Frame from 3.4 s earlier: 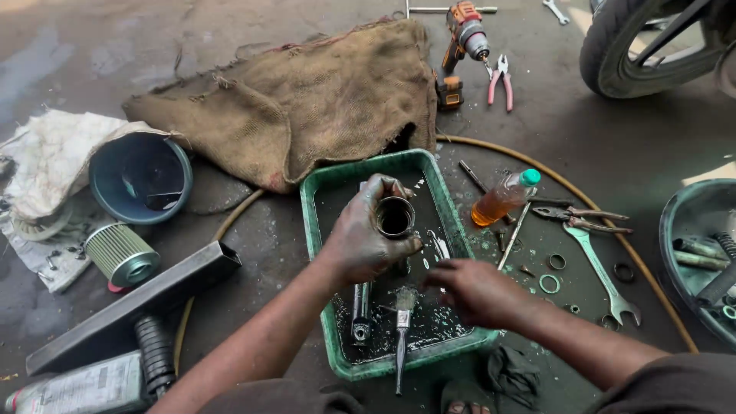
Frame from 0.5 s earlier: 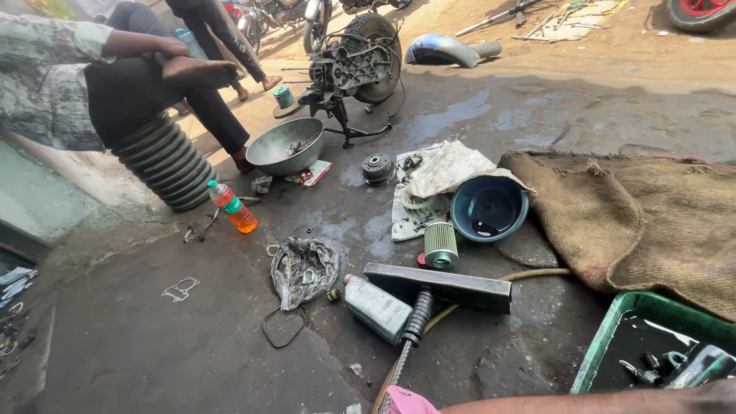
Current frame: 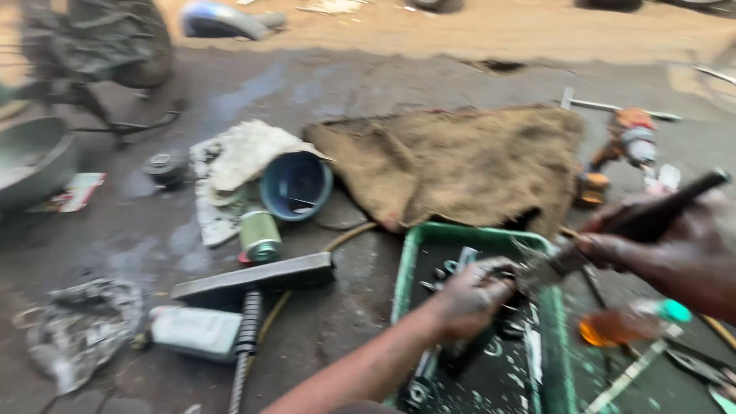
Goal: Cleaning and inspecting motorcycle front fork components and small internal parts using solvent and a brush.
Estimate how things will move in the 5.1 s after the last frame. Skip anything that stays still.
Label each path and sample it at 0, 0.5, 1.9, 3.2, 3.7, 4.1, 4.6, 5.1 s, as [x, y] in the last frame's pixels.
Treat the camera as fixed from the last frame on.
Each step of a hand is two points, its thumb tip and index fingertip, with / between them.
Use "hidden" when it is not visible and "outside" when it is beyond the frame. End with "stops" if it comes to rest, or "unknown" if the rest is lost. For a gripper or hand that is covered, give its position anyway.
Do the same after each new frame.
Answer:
black fork outer tube: [477, 328] [485, 298] [507, 316] [489, 306] [501, 311] [492, 306] [492, 320] [488, 310]
black-handled cleaning brush: [615, 230] [536, 347] [575, 274] [638, 314] [631, 316] [611, 347] [600, 329] [593, 346]
left hand: [510, 286]/[528, 282] [497, 267]/[516, 278] [505, 340]/[533, 306] [497, 317]/[513, 282] [479, 305]/[520, 242] [475, 317]/[521, 253] [466, 323]/[513, 270] [470, 313]/[503, 276]
right hand: [589, 246]/[590, 235] [524, 358]/[523, 343] [551, 287]/[544, 272] [585, 321]/[580, 303] [573, 304]/[555, 286] [504, 321]/[503, 300] [505, 309]/[504, 291] [500, 317]/[503, 303]

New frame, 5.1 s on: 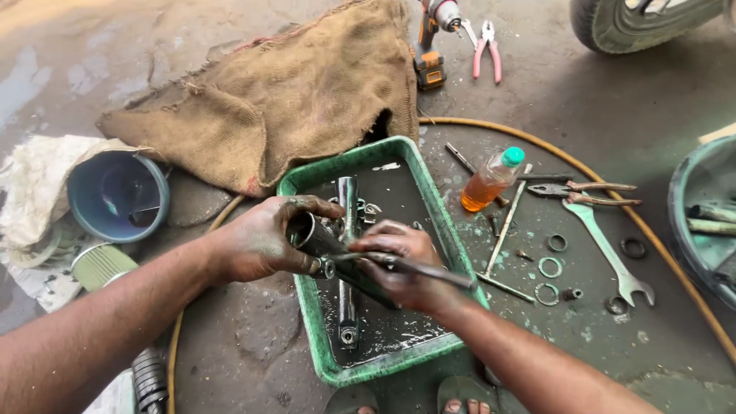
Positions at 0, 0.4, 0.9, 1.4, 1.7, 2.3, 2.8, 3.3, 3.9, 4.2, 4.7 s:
black fork outer tube: [339, 258] [352, 258] [340, 265] [333, 263] [334, 271] [332, 275] [330, 276] [340, 278] [339, 281] [339, 279] [339, 285]
black-handled cleaning brush: [403, 265] [404, 260] [381, 322] [381, 322] [381, 322] [381, 322] [381, 322] [381, 322] [381, 322] [386, 327] [362, 312]
green-handled screwdriver: [436, 281] [436, 281] [431, 250] [421, 269] [409, 274] [403, 240] [356, 287] [350, 307] [407, 290] [413, 308] [413, 308]
left hand: [319, 271]/[344, 215] [323, 271]/[342, 216] [323, 284]/[333, 244] [317, 284]/[322, 244] [322, 248]/[302, 246] [306, 225]/[298, 218] [305, 207]/[316, 220] [309, 213]/[317, 224] [316, 233]/[312, 230] [312, 234]/[310, 230] [307, 223]/[305, 222]
right hand: [356, 257]/[350, 244] [379, 262]/[374, 248] [440, 278]/[436, 266] [425, 269]/[432, 250] [427, 291]/[417, 270] [437, 256]/[438, 238] [391, 287]/[388, 253] [384, 298]/[379, 270] [430, 293]/[425, 275] [408, 338]/[383, 330] [420, 265]/[420, 250]

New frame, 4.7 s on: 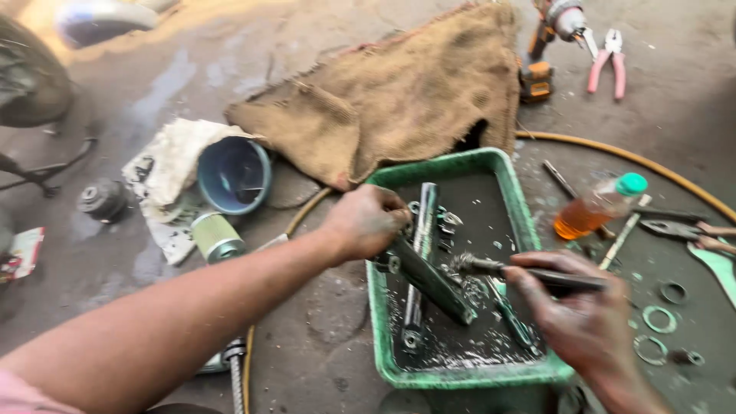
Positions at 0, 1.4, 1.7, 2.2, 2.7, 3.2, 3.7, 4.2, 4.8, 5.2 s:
black fork outer tube: [425, 279] [431, 261] [434, 266] [432, 260] [431, 261] [424, 262] [422, 263] [415, 264] [430, 273] [448, 262]
black-handled cleaning brush: [523, 274] [515, 231] [518, 246] [510, 277] [545, 268] [513, 308] [516, 293] [480, 237] hidden [306, 241]
left hand: [406, 215]/[402, 215] [427, 192]/[431, 215] [425, 190]/[431, 214] [416, 199]/[425, 213] [401, 200]/[416, 210] [402, 197]/[415, 210] [397, 199]/[404, 211] [446, 225]/[438, 207] [487, 266]/[447, 192] [484, 265]/[473, 203]
right hand: [515, 276]/[516, 261] [449, 235]/[446, 218] [443, 236]/[442, 218] [501, 306]/[490, 288] [491, 278]/[488, 271] [489, 325]/[482, 306] [488, 308]/[489, 301] [500, 248]/[493, 238] [475, 220]/[459, 201] [456, 258]/[454, 249]

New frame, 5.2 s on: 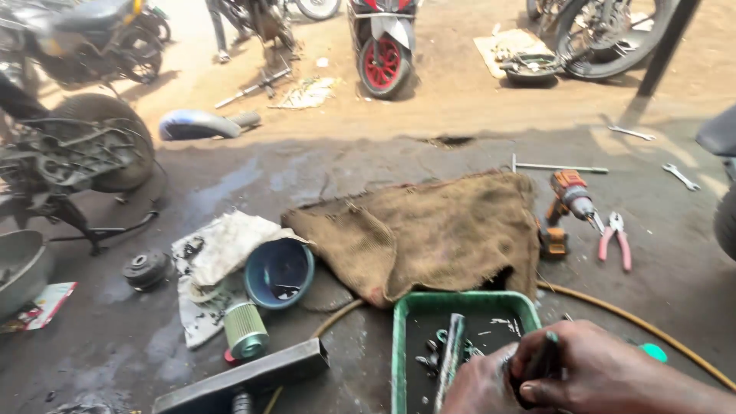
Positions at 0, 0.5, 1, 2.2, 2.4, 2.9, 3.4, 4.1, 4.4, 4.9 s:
black fork outer tube: [514, 391] [526, 384] [520, 397] outside outside [499, 388] [512, 386] [518, 385] stops
black-handled cleaning brush: [541, 359] [534, 350] [535, 368] [550, 373] [542, 367] [598, 345] [565, 351] [535, 345] [535, 351] [536, 360]
left hand: [551, 401]/[536, 340] [533, 385]/[532, 352] outside/[548, 397] outside outside outside/[532, 394] outside/[545, 377] outside/[546, 383] outside/[547, 387] outside/[541, 393]
right hand: [525, 389]/[520, 380] [520, 375]/[518, 359] [540, 381]/[535, 361] [539, 373]/[553, 367] [535, 370]/[541, 360] [595, 349]/[586, 333] [546, 370]/[534, 352] [524, 365]/[530, 345] [521, 387]/[510, 366] [523, 394]/[525, 396]

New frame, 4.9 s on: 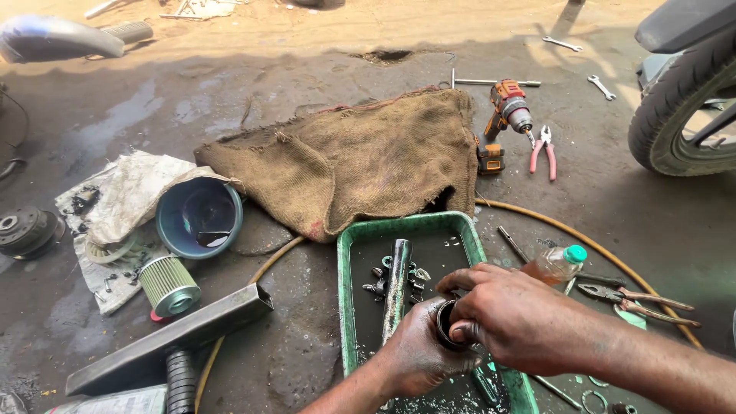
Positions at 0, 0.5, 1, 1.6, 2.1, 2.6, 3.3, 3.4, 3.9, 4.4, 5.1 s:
black fork outer tube: [454, 327] [448, 329] [446, 333] [444, 327] [432, 347] [454, 386] [415, 333] [409, 321] [386, 319] [396, 316] [393, 314]
black-handled cleaning brush: [474, 307] [474, 317] [481, 285] [468, 306] [523, 256] [472, 307] [526, 289] [526, 294] [458, 313] [465, 320] [487, 322]
left hand: [480, 362]/[476, 331] [473, 372]/[473, 325] [470, 370]/[472, 320] [473, 367]/[469, 328] [458, 384]/[462, 345] outside/[480, 382] [440, 372]/[440, 335] [424, 342]/[419, 307] [389, 313]/[373, 277] [344, 261]/[380, 270] [351, 265]/[369, 267]
right hand: [459, 338]/[461, 338] [474, 312]/[459, 305] [495, 227]/[492, 232] [476, 299]/[473, 287] [542, 219]/[545, 213] [465, 316]/[461, 306] [529, 287]/[519, 280] [534, 285]/[524, 282] [482, 314]/[469, 308] [485, 318]/[473, 308] [492, 319]/[488, 315]

